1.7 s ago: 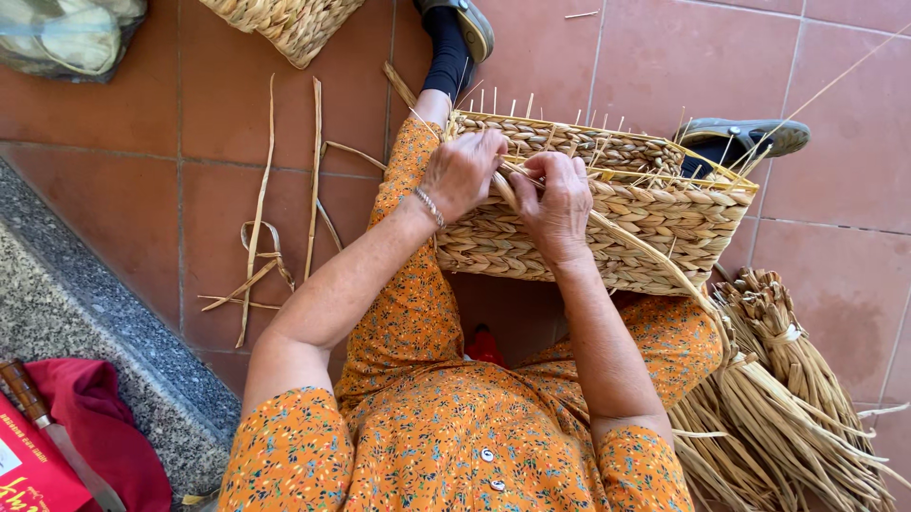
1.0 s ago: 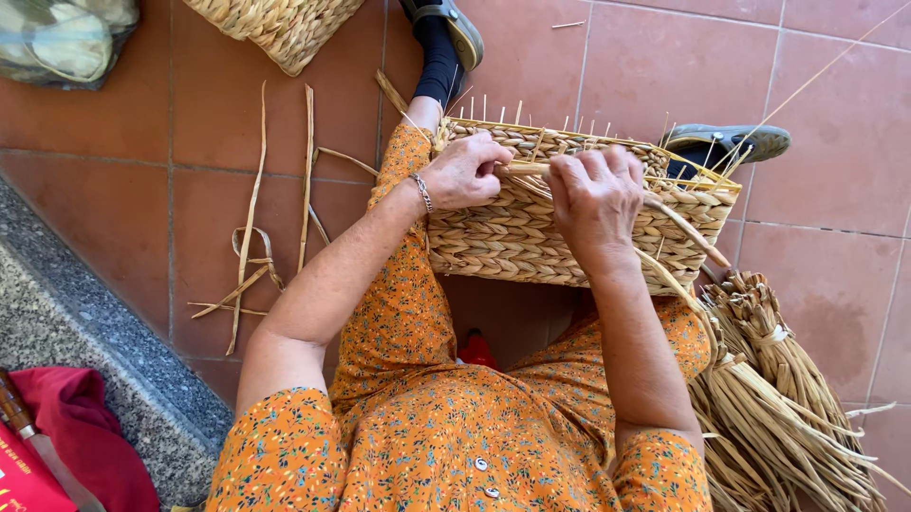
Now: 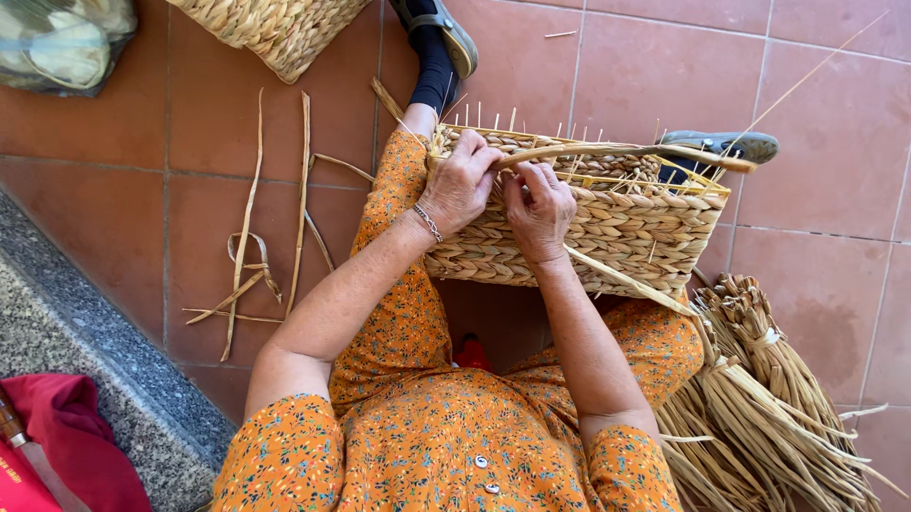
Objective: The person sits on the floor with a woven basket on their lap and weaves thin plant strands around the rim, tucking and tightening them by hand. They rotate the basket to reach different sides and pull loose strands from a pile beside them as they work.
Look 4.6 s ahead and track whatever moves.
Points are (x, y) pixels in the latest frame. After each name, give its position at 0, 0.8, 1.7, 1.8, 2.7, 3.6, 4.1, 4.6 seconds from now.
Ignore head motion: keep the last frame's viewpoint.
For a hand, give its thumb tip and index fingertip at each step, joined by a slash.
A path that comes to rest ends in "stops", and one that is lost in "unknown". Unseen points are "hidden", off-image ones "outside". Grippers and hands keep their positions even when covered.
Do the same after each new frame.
short dried plant strand: (626, 151) (618, 197) (620, 228) (613, 230) (560, 225) (529, 196) (554, 184) (564, 178)
long dried plant strand: (626, 280) (633, 287) (638, 288) (640, 289) (664, 288) (656, 247) (647, 261) (663, 282)
left hand: (490, 171)/(500, 156) (506, 181)/(510, 170) (506, 164)/(514, 154) (514, 164)/(519, 158) (524, 195)/(521, 174) (513, 185)/(504, 178) (526, 159)/(524, 133) (523, 174)/(535, 168)
right hand: (512, 175)/(512, 163) (535, 182)/(539, 173) (527, 201)/(546, 203) (518, 226)/(538, 200) (544, 172)/(546, 172) (526, 168)/(553, 172) (545, 184)/(567, 177) (576, 188)/(590, 177)

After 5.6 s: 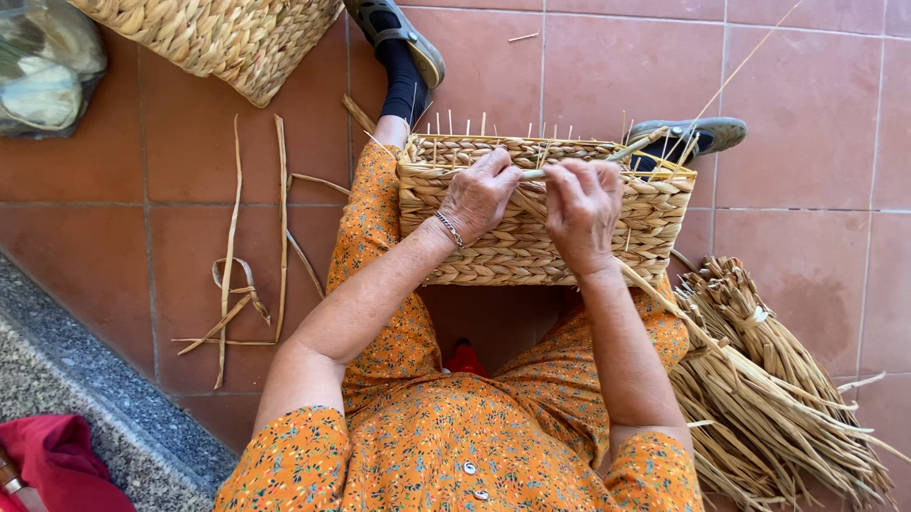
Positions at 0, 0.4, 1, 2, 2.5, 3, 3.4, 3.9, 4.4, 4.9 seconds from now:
rectangular woven basket in progress: (542, 212) (541, 215) (539, 214) (536, 214) (536, 216) (529, 216) (524, 222) (533, 221) stops
short dried plant strand: (605, 159) (516, 177) (591, 179) (570, 221) (536, 210) (550, 237) (556, 189) (531, 196) (528, 203) (511, 219)
long dried plant strand: (643, 284) (640, 286) (646, 288) (664, 237) (657, 237) (644, 248) (634, 265) (623, 258) (624, 266) (623, 266)
left hand: (517, 181)/(517, 176) (499, 190)/(501, 183) (511, 165)/(519, 160) (538, 188)/(541, 167) (525, 183)/(518, 180) (529, 167)/(528, 145) (521, 204)/(518, 199) (524, 215)/(523, 212) (507, 186)/(516, 185) (519, 226)/(534, 224)
right hand: (547, 178)/(548, 167) (522, 173)/(548, 177) (543, 203)/(553, 191) (543, 174)/(544, 168) (544, 175)/(551, 180) (553, 230)/(561, 211) (553, 197)/(560, 187) (536, 220)/(538, 196) (535, 233)/(533, 207) (516, 230)/(526, 216)

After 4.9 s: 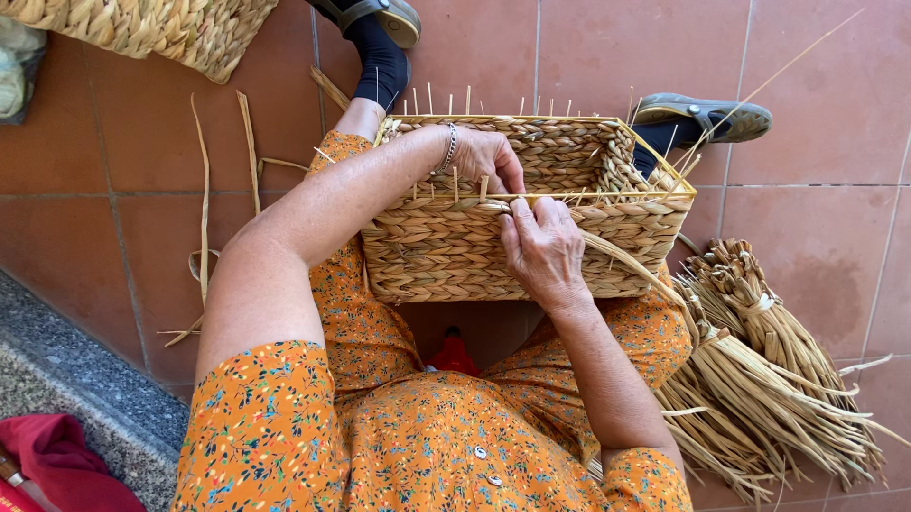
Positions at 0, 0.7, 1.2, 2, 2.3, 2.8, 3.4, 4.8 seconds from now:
rectangular woven basket in progress: (521, 210) (523, 208) (521, 208) (509, 206) (502, 201) (501, 197) (517, 208) (542, 193)
short dried plant strand: (501, 203) (505, 171) (534, 151) hidden hidden hidden hidden hidden
long dried plant strand: (619, 256) (621, 258) (608, 257) (603, 245) (603, 245) (607, 243) (635, 267) (588, 232)
left hand: (510, 209)/(527, 206) (512, 130)/(510, 121) (528, 169)/(519, 168) (530, 192)/(540, 172) (523, 154)/(522, 153) (525, 162)/(519, 149) (513, 173)/(524, 168) (425, 175)/(372, 138)
right hand: (505, 218)/(516, 202) (509, 225)/(514, 195) (511, 229)/(507, 205) (535, 261)/(530, 254) (560, 251)/(558, 247) (555, 231)/(556, 225) (536, 193)/(542, 160) (672, 183)/(687, 164)

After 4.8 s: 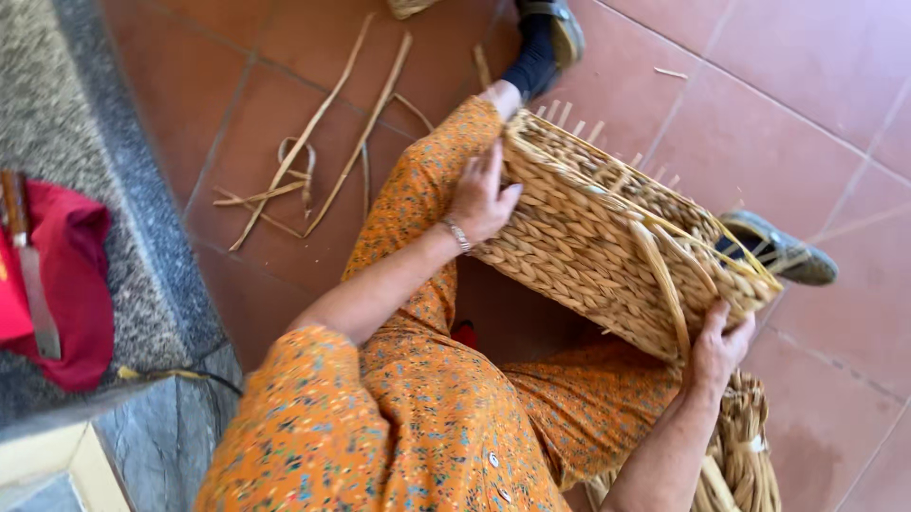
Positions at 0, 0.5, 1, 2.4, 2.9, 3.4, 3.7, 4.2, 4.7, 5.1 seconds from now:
rectangular woven basket in progress: (619, 242) (622, 238) (633, 259) (605, 228) stops
long dried plant strand: (663, 282) (663, 282) (663, 282) (670, 271) (659, 274) (652, 274) (661, 276) (664, 284) (682, 299) (682, 299)
thick dried plant strand: (481, 65) (481, 65) (481, 65) (445, 156) (534, 248) (530, 250) (524, 261) (499, 279) (573, 314) (580, 315)
left hand: (520, 179)/(498, 124) (577, 170)/(576, 119) (487, 138)/(495, 134) (445, 172)/(455, 168) (519, 218)/(531, 238) (549, 321)/(548, 312) (626, 340)/(635, 326) (628, 360)/(606, 349) (616, 350)/(607, 343) (580, 324)/(577, 314)
right hand: (723, 296)/(741, 288) (758, 318)/(769, 327) (763, 350)/(769, 364) (632, 294)/(643, 284) (634, 340)/(629, 324) (653, 345)/(657, 351) (651, 357)/(656, 338) (677, 363)/(664, 350) (735, 382)/(721, 371) (754, 436)/(740, 424)

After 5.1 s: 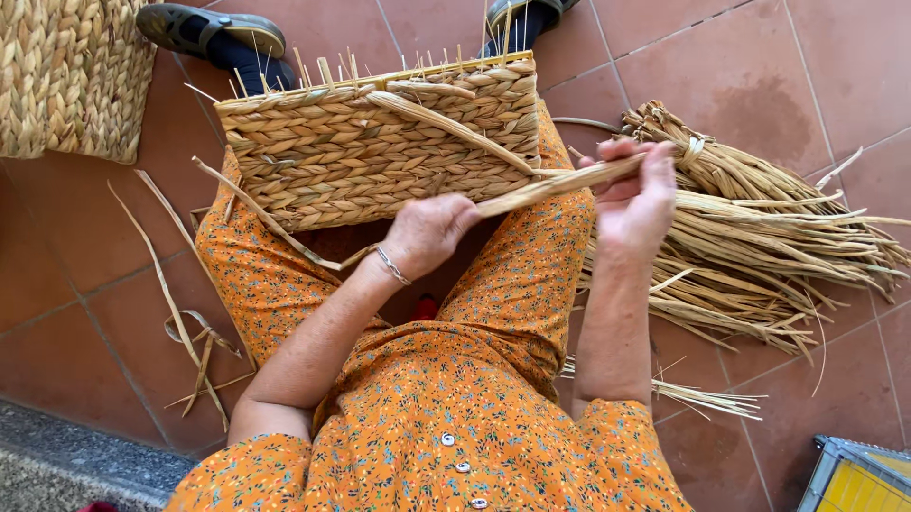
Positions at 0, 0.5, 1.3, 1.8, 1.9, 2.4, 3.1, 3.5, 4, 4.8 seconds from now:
rectangular woven basket in progress: (382, 145) (382, 145) (394, 138) (398, 139) (398, 140) (391, 139) (395, 139) (390, 136) (401, 147) (395, 141)
long dried plant strand: (463, 134) (463, 134) (518, 172) (546, 153) (550, 134) (469, 132) (469, 139) (447, 123) (454, 132) (560, 127)
thick dried plant strand: (484, 209) (665, 196) (556, 116) (581, 114) (583, 114) (568, 91) (572, 127) (569, 126) (572, 152) (577, 155)
left hand: (479, 219)/(472, 214) (393, 139)/(395, 130) (402, 145)/(406, 130) (420, 111)/(426, 90) (424, 107)/(430, 84) (457, 126)/(435, 116) (441, 114)/(430, 109) (427, 110)/(421, 97) (434, 96)/(426, 88) (438, 107)/(455, 92)
right hand: (671, 151)/(653, 155) (779, 31)/(784, 29) (416, 111)/(423, 107) (461, 126)/(465, 109) (466, 116)/(468, 101) (452, 79)/(456, 69) (451, 75)/(456, 68) (453, 95)/(461, 82) (450, 107)/(468, 109) (466, 120)/(473, 110)

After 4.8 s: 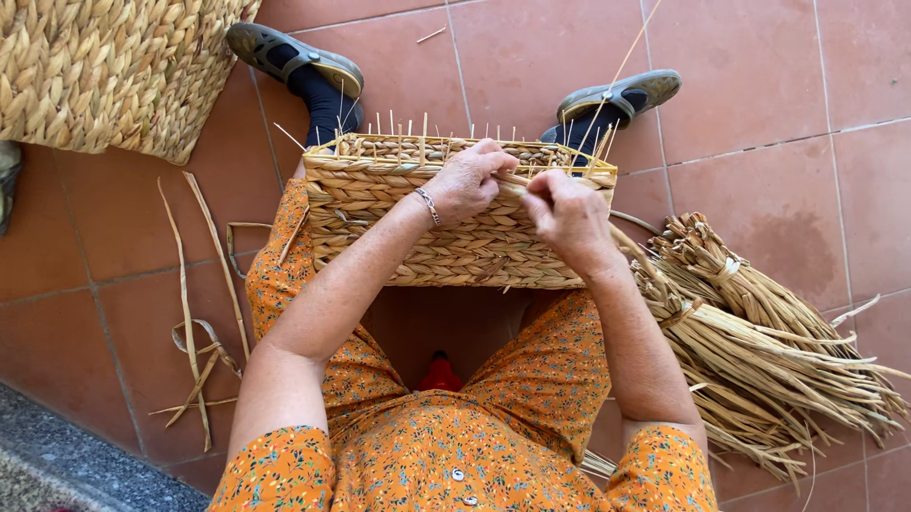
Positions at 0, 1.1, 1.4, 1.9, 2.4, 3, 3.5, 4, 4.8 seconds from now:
long dried plant strand: (626, 245) (627, 226) (629, 217) (627, 220) (524, 203) (567, 212) (541, 209) (635, 232) (633, 251)
thick dried plant strand: (621, 253) (539, 201) (524, 194) (526, 197) (618, 243) (610, 194) (642, 226) (651, 248) hidden
left hand: (495, 175)/(515, 165) (515, 179)/(506, 160) (503, 181)/(508, 172) (512, 180)/(511, 166) (510, 164)/(502, 157) (509, 167)/(511, 153) (517, 173)/(521, 169) (515, 190)/(510, 180) (514, 165)/(515, 172)
right hand: (523, 198)/(532, 190) (526, 162)/(531, 152) (519, 171)/(537, 165) (526, 173)/(540, 171) (525, 185)/(538, 187) (600, 200)/(625, 189) (539, 219)/(554, 208) (545, 160)/(556, 160) (536, 162)/(551, 165)

